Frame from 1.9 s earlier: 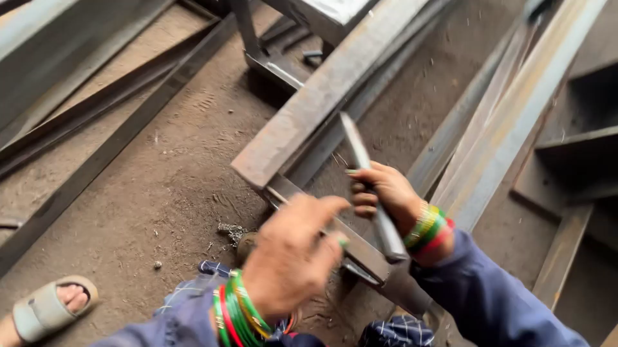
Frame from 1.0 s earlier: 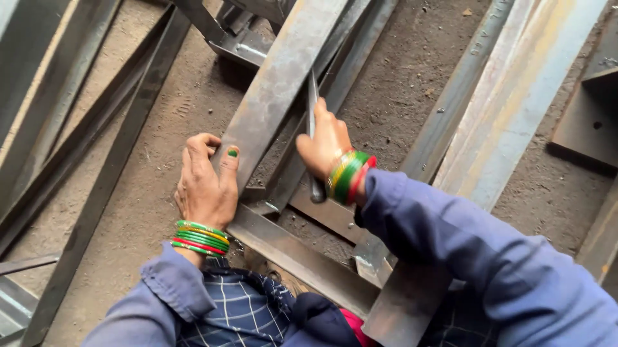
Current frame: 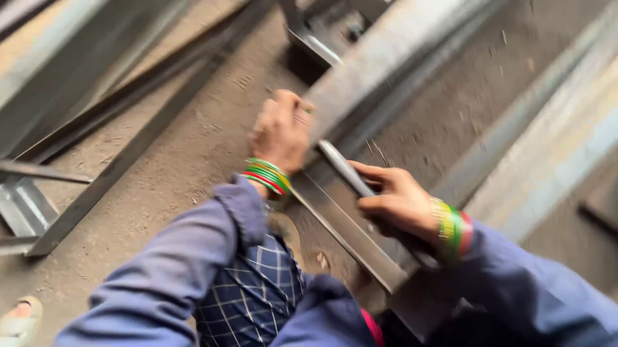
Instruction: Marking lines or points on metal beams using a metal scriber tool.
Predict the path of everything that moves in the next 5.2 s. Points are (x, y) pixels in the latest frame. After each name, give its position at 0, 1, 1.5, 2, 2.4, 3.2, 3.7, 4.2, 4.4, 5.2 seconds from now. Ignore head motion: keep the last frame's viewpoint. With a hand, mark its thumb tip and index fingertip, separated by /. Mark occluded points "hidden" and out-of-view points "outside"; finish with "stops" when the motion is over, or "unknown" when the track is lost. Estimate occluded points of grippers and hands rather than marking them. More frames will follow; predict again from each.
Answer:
steel chisel-shaped scriber tool: (375, 200) (393, 176) (418, 153) (408, 267) (360, 223) (377, 243) (382, 244) (373, 233) (357, 217) (386, 219)
left hand: (307, 107)/(297, 105) (312, 113)/(297, 108) (308, 109)/(296, 108) (307, 106)/(297, 106) (308, 108)/(301, 110) (314, 118)/(305, 119) (313, 121)/(305, 123) (310, 119)/(302, 122) (311, 120)/(305, 120) (324, 130)/(315, 134)
right hand: (359, 210)/(338, 167) (388, 191)/(377, 157) (403, 161)/(389, 123) (407, 287)/(381, 244) (327, 202)/(316, 178) (386, 255)/(367, 226) (392, 260)/(373, 230) (356, 235)/(347, 203) (332, 209)/(324, 183) (380, 213)/(369, 192)

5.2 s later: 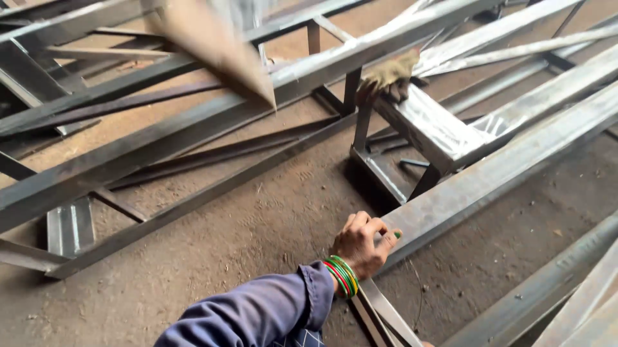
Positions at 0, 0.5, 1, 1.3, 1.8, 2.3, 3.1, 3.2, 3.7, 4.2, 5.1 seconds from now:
steel chisel-shaped scriber tool: (411, 337) outside outside (419, 334) (414, 326) (416, 329) outside outside (497, 334) (435, 306) (445, 334)
left hand: (399, 235)/(385, 235) (397, 229)/(383, 230) (397, 233)/(382, 237) (394, 231)/(378, 236) (395, 231)/(381, 235) (398, 234)/(381, 238) (399, 232)/(382, 236) (398, 228)/(384, 233) outside/(476, 313) (422, 331)/(427, 296) (432, 344)/(444, 334)
right hand: (406, 327)/(396, 302) outside/(417, 334) outside/(417, 338) (394, 315)/(379, 289) (391, 314)/(381, 286) (393, 314)/(388, 284) outside/(410, 341) outside/(425, 342) (491, 343)/(480, 325) outside outside

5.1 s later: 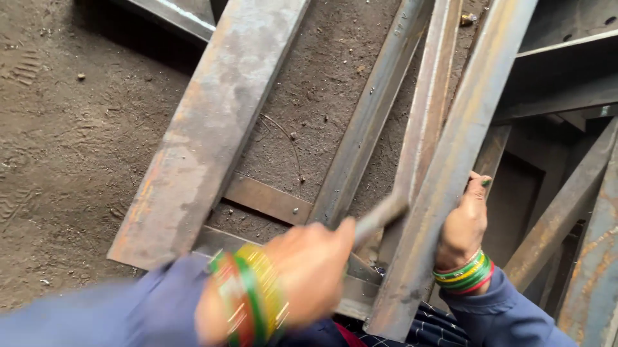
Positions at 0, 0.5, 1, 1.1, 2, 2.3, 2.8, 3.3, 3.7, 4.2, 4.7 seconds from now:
steel chisel-shaped scriber tool: (336, 245) (360, 174) (352, 192) (351, 195) (333, 235) (383, 214) (333, 219) (245, 228) (268, 269) (259, 265) (228, 278)
left hand: (326, 270)/(335, 243) (363, 194)/(363, 179) (426, 132)/(421, 123) (435, 106)/(433, 97) (316, 232)/(318, 227) (368, 187)/(358, 188) (393, 112)/(388, 101) (214, 190)/(187, 183) (300, 260)/(257, 272) (301, 257)/(281, 266) (321, 251)/(320, 261)
right hand: (487, 178)/(446, 168) (460, 181)/(449, 174) (467, 189)/(458, 181) (467, 190)/(457, 182) (470, 188)/(461, 182) (467, 188)/(453, 178) (460, 197)/(449, 198) (470, 187)/(457, 183) stops

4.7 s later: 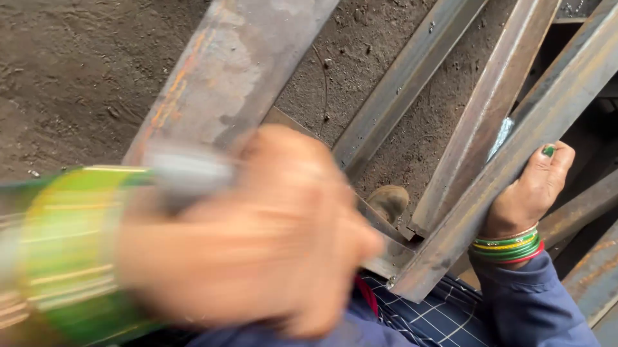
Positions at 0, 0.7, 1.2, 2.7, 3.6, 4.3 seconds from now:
steel chisel-shaped scriber tool: (261, 217) (355, 233) (370, 227) (392, 252) (371, 198) (372, 284)
left hand: (374, 202)/(374, 214) (376, 232)/(345, 238) (323, 145)/(282, 146) (477, 284)/(454, 276) (458, 220)/(430, 225) (459, 331)/(449, 330)
right hand: (545, 151)/(527, 151) (550, 155)/(531, 157) (550, 156)/(536, 153) (551, 137)/(543, 132) (550, 135)/(548, 129) (543, 111)/(536, 117)

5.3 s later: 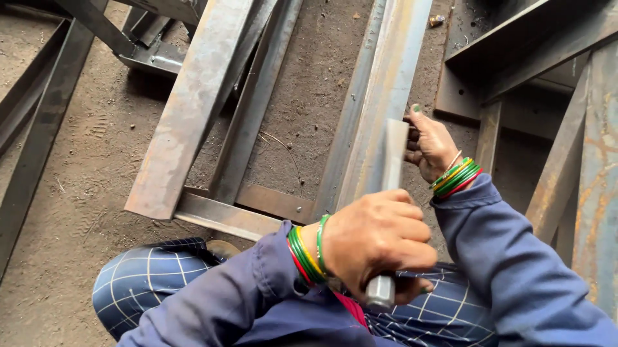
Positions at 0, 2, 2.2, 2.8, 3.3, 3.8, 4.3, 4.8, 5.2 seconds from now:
steel chisel-shaped scriber tool: (390, 207) hidden outside (124, 251) (130, 184) (257, 250) (262, 217) (272, 159) (306, 83)
right hand: (415, 109)/(398, 120) (426, 84)/(458, 69) (414, 90)/(448, 74) (411, 92)/(441, 78) (404, 93)/(436, 77) (392, 105)/(427, 81) (387, 108)/(423, 80) stops

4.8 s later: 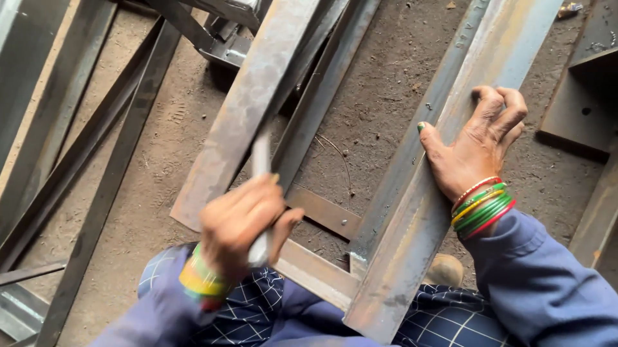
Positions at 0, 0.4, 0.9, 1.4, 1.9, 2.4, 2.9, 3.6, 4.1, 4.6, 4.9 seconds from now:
steel chisel-shaped scriber tool: (261, 198) (317, 103) (315, 174) (302, 138) (291, 160) (326, 62) (298, 118) (290, 141) (326, 99) (276, 170) (294, 166)
left hand: (304, 204)/(285, 201) (342, 124)/(327, 124) (340, 193)/(325, 188) (318, 142)/(311, 134) (289, 168)/(288, 153) (325, 73)/(325, 66) (293, 130)/(299, 118) (295, 155)/(287, 142) (325, 116)/(317, 104) (279, 184)/(273, 177) (301, 178)/(286, 163)
right hand: (425, 130)/(478, 96) (423, 129)/(476, 94) (421, 130)/(471, 95) (419, 129)/(469, 89) (410, 131)/(450, 89) (407, 129)/(416, 124) (414, 134)/(411, 127) (419, 132)/(417, 128) (417, 129)/(418, 124) stops

